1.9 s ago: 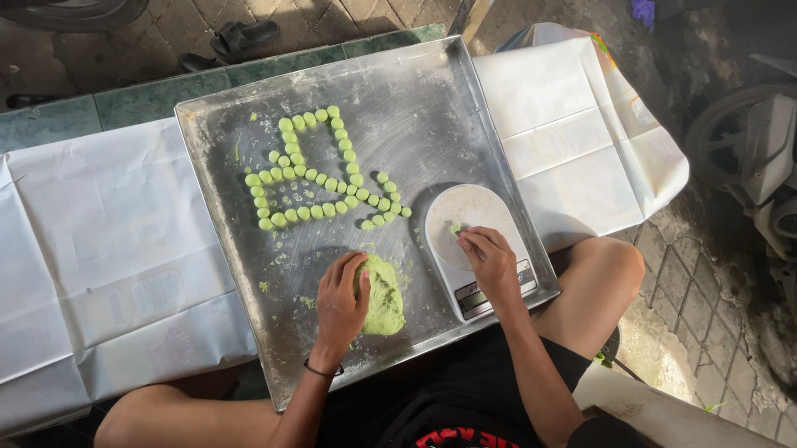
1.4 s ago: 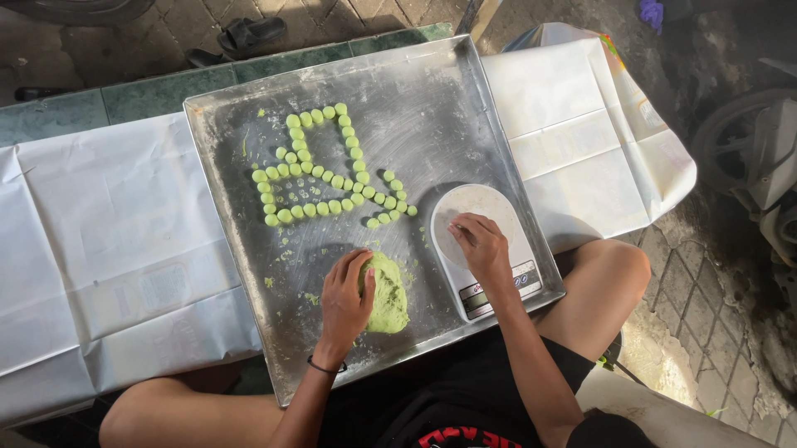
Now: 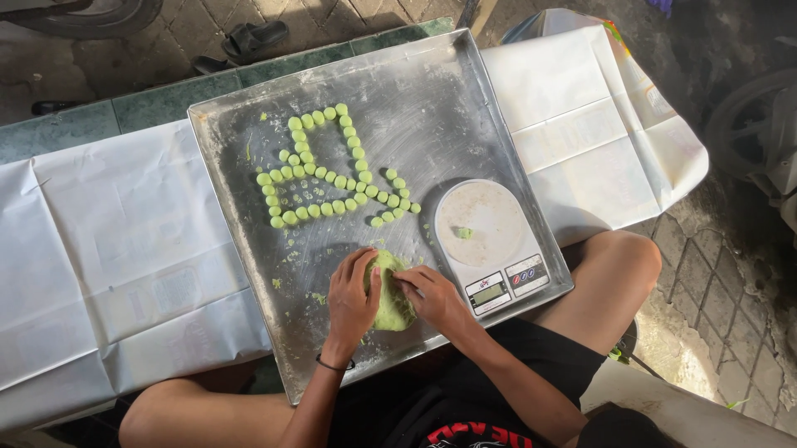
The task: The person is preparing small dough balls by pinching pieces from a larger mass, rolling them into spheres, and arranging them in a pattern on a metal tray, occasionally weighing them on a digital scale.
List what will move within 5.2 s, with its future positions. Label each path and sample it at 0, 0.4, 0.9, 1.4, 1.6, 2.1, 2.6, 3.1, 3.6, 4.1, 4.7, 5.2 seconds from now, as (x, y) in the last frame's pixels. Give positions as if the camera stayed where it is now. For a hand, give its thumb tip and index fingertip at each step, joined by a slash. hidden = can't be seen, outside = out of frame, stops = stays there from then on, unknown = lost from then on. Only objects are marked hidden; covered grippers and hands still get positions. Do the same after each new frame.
small green dough ball: (463, 233) (463, 233) (463, 233) (464, 232) (460, 231) (392, 284) (387, 290) hidden hidden hidden hidden hidden
left hand: (376, 268)/(378, 254) (375, 268)/(377, 253) (376, 268)/(378, 254) (374, 267)/(375, 253) (373, 267)/(375, 253) (392, 290)/(393, 273) (369, 283)/(390, 261) (341, 276)/(374, 245) (319, 287)/(378, 249) (313, 317)/(350, 258) (337, 293)/(395, 260) (324, 310)/(360, 261)
right hand: (401, 283)/(393, 275) (404, 290)/(398, 279) (409, 300)/(410, 295) (468, 237)/(470, 234) (460, 237)/(466, 229) (392, 278)/(392, 283) (387, 285)/(388, 283) (353, 362)/(316, 297) (363, 382)/(336, 308) (360, 374)/(340, 296) (356, 406)/(325, 330) (355, 391)/(329, 327)

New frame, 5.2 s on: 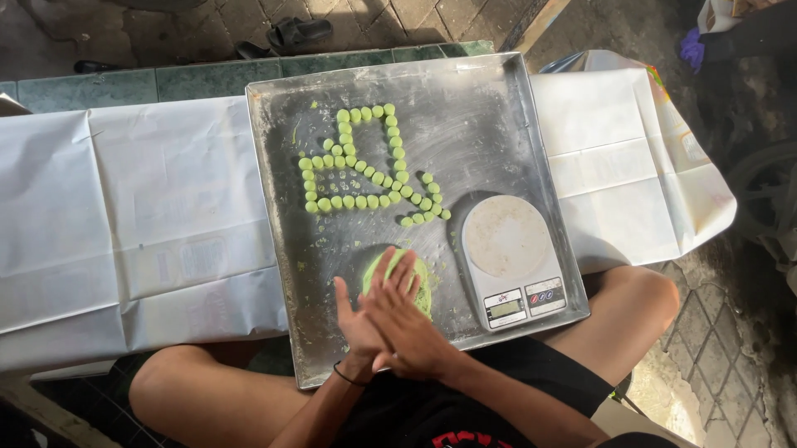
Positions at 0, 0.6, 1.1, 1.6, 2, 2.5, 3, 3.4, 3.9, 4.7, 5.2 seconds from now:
left hand: (347, 297)/(386, 255) (354, 321)/(369, 279) (342, 278)/(402, 251) (348, 299)/(393, 257) (356, 281)/(412, 254) (392, 308)/(429, 273) (357, 279)/(419, 259) (356, 275)/(415, 254) (359, 352)/(371, 272) (345, 273)/(400, 248) (333, 299)/(377, 248)
right hand: (372, 379)/(348, 314) (370, 388)/(348, 314) (372, 383)/(354, 309) (376, 365)/(362, 296) (377, 345)/(367, 277) (363, 363)/(354, 290) (362, 389)/(342, 319) (361, 386)/(340, 315) (366, 372)/(348, 290) (361, 359)/(353, 275) (352, 391)/(335, 302)

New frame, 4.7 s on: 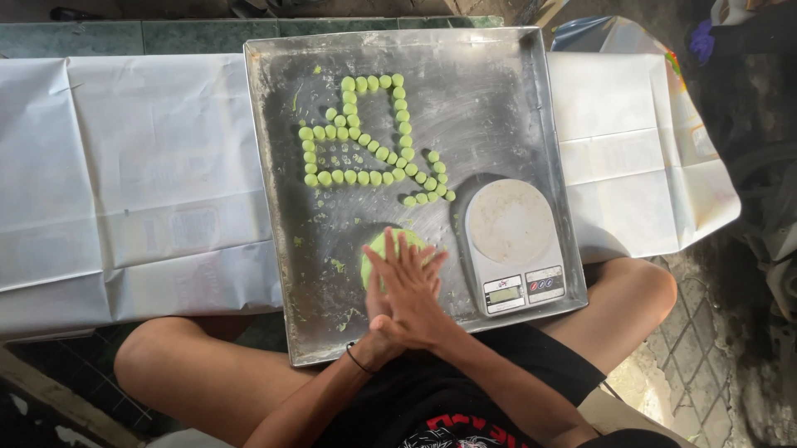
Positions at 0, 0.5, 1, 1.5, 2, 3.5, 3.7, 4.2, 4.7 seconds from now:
small green dough ball: hidden hidden hidden (358, 287) (323, 113) (324, 104) stops
left hand: (349, 252)/(406, 229) (337, 279)/(383, 228) (372, 255)/(403, 233) (342, 228)/(359, 211) (330, 230)/(351, 216) (409, 247)/(406, 227) stops
right hand: (365, 341)/(359, 255) (355, 373)/(339, 282) (360, 370)/(339, 280) (355, 295)/(349, 278) (320, 119)/(332, 106) (419, 278)/(427, 249) (411, 262)/(414, 234) (419, 259)/(419, 250) (419, 265)/(420, 242)

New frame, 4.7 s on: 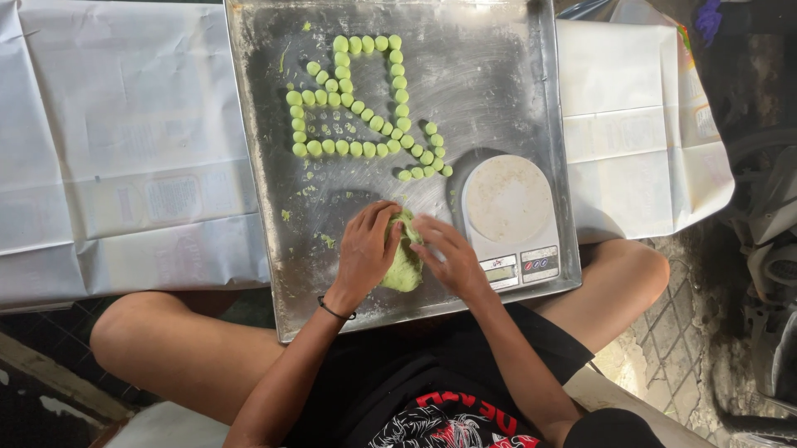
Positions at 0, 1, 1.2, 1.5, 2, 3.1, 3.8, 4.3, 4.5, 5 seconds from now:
small green dough piece: hidden (475, 236) (479, 229) (486, 217) (498, 196) (499, 198) (490, 204) stops
right hand: (413, 244)/(415, 221) (480, 234)/(473, 233) (503, 212)/(500, 211) (498, 205)/(498, 201) (414, 243)/(410, 233) (494, 204)/(506, 191) (410, 237)/(405, 225) (427, 249)/(426, 243) (468, 228)/(465, 224) (483, 209)/(483, 201)

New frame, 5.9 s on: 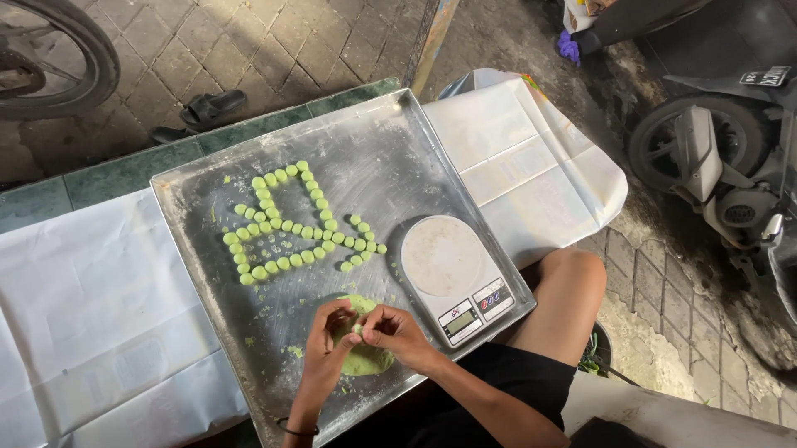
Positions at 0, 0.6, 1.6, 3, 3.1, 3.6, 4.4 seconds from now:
small green dough piece: (357, 329) (356, 322) (365, 319) hidden hidden (331, 356) (331, 357)
left hand: (359, 335)/(349, 304) (351, 325)/(358, 311) (364, 326)/(370, 308) (297, 332)/(334, 302) (289, 333)/(327, 304) (293, 325)/(330, 300) (287, 323)/(324, 297)
right hand: (364, 335)/(367, 332) (371, 334)/(365, 312) (377, 322)/(368, 312) (336, 365)/(334, 365) (335, 370)/(326, 366) (336, 363)/(330, 352) (336, 365)/(327, 351)

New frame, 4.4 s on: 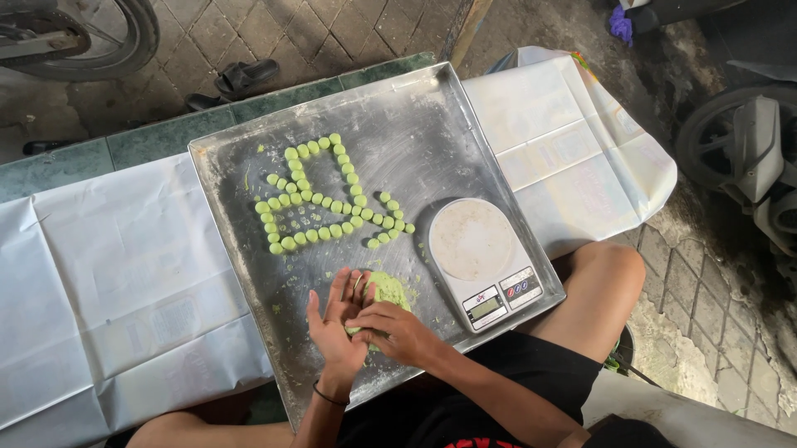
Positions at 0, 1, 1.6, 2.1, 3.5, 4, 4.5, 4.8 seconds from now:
left hand: (311, 293)/(348, 271) (324, 287)/(352, 271) (315, 288)/(347, 270) (325, 288)/(355, 271) (327, 285)/(356, 271) (318, 286)/(354, 269) (325, 284)/(357, 269) (314, 286)/(348, 268)
right hand: (357, 338)/(349, 324) (351, 345)/(351, 345) (349, 337)/(342, 328) (348, 325)/(349, 319) (346, 342)/(350, 334) (346, 338)/(345, 330) (343, 337)/(348, 329) (341, 333)/(340, 324)

